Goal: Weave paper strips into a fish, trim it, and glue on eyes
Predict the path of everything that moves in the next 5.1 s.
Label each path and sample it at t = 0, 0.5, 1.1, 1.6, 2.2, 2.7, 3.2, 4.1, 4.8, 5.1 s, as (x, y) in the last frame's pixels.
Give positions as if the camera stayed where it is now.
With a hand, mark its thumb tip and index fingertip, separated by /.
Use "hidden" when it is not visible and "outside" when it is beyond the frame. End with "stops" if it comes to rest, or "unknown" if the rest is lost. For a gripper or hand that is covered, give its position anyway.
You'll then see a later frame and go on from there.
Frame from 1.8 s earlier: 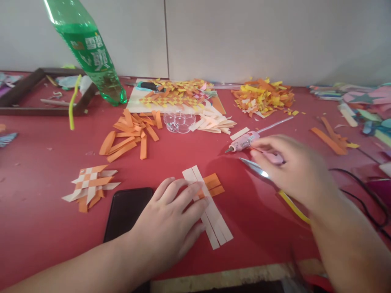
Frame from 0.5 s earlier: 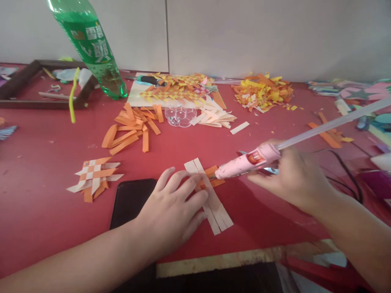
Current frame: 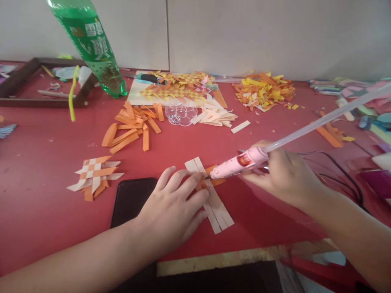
pink hot glue gun: (241, 163) (240, 162) (241, 162) (241, 163) (237, 163) (258, 133) (250, 136) (252, 134) stops
left hand: (207, 207)/(207, 191) (207, 208)/(208, 191) (207, 209)/(208, 190) (207, 209)/(208, 190) (207, 208)/(210, 190) (207, 208)/(208, 192) (206, 208)/(207, 191) (205, 211)/(200, 196) (204, 209)/(203, 192) (204, 209)/(203, 194)
right hand: (250, 162)/(251, 153) (244, 163)/(251, 152) (247, 163)/(249, 149) (248, 163)/(251, 150) (252, 158)/(249, 156) (268, 148)/(288, 146) (249, 144)/(248, 134) (209, 180)/(213, 189) (217, 183)/(208, 183) (214, 184)/(214, 181)

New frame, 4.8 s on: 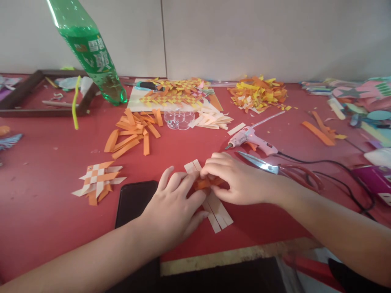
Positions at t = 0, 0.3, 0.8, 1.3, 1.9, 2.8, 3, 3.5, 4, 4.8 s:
left hand: (204, 210)/(203, 193) (204, 210)/(202, 195) (206, 208)/(207, 192) (207, 208)/(209, 189) (207, 208)/(210, 190) (207, 210)/(209, 193) (207, 208)/(210, 191) (207, 208)/(208, 193) (201, 205)/(209, 182) (182, 191)/(197, 171)
right hand: (216, 184)/(207, 184) (213, 185)/(212, 182) (213, 174)/(212, 177) (213, 175)/(212, 174) (216, 172)/(213, 162) (219, 179)/(210, 183) (219, 179)/(212, 184) (219, 178)/(210, 184) (219, 183)/(205, 174) (219, 180)/(213, 182)

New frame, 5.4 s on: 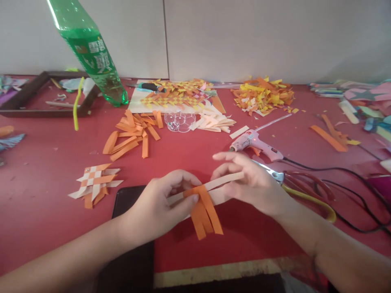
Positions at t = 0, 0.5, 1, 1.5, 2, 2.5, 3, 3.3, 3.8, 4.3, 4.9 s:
untrimmed weave of orange and cream paper strips: (202, 201) (202, 188) (204, 190) (201, 189) (203, 198) (200, 196) (201, 194) (203, 196) (203, 201) (203, 204) (203, 206)
left hand: (195, 195)/(199, 188) (208, 228)/(210, 199) (208, 232)/(208, 199) (190, 198)/(194, 187) (200, 191)/(185, 163) (198, 186)/(191, 180) (195, 187)/(191, 171) (193, 181)/(199, 175) (193, 198)/(195, 198) (192, 204)/(202, 195) (199, 197)/(199, 194)
right hand: (220, 183)/(214, 157) (220, 178)/(217, 181) (222, 181)/(212, 180) (218, 184)/(214, 190) (224, 199)/(224, 202) (224, 196)/(217, 195) (219, 194)/(213, 181) (218, 192)/(211, 182) (220, 198)/(215, 188) (225, 194)/(215, 194) (220, 197)/(212, 195)

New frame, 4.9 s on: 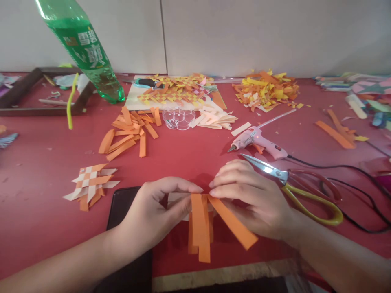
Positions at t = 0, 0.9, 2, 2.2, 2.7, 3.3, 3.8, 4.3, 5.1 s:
left hand: (198, 199)/(199, 195) (193, 200)/(199, 200) (195, 196)/(206, 200) (198, 196)/(201, 182) (199, 197)/(200, 175) (199, 208)/(206, 198) (196, 202)/(204, 200) (196, 203)/(202, 205) (205, 201)/(201, 177)
right hand: (221, 199)/(212, 197) (223, 197)/(214, 204) (227, 205)/(216, 203) (212, 203)/(212, 196) (206, 220)/(205, 193) (212, 209)/(209, 205) (214, 200)/(211, 201) (213, 206)/(214, 206) (214, 202)/(209, 207)

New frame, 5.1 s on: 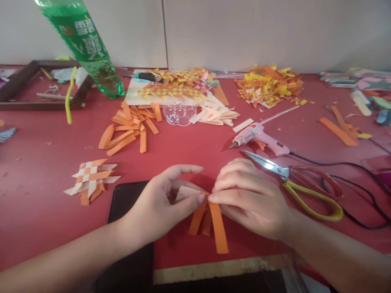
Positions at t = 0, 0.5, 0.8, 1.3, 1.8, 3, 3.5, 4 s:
untrimmed weave of orange and cream paper strips: (208, 208) (210, 211) (211, 215) (212, 218) (211, 218) (202, 214) (198, 220) (212, 193)
left hand: (206, 196)/(202, 173) (206, 200)/(204, 181) (209, 208)/(207, 183) (210, 214)/(208, 186) (208, 212)/(207, 190) (203, 195)/(200, 203) (190, 177)/(200, 189) (198, 186)/(185, 154)
right hand: (215, 197)/(210, 202) (214, 208)/(216, 205) (214, 216)/(216, 209) (218, 214)/(211, 206) (212, 215)/(214, 208) (213, 203)/(220, 203) (210, 217)/(218, 216) (232, 183)/(240, 187)

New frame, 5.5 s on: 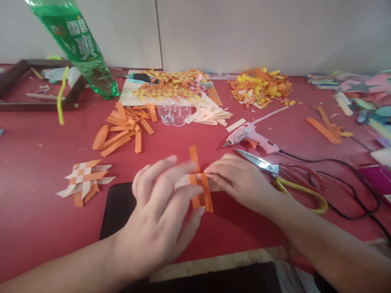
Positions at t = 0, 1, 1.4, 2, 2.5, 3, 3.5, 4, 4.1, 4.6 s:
pink hot glue gun: (247, 133) hidden hidden (223, 167) (217, 166) (222, 168) (222, 167) (225, 166) stops
left hand: (190, 204)/(200, 190) (228, 260)/(213, 200) (224, 261)/(211, 203) (222, 253)/(211, 202) (220, 250)/(211, 201) stops

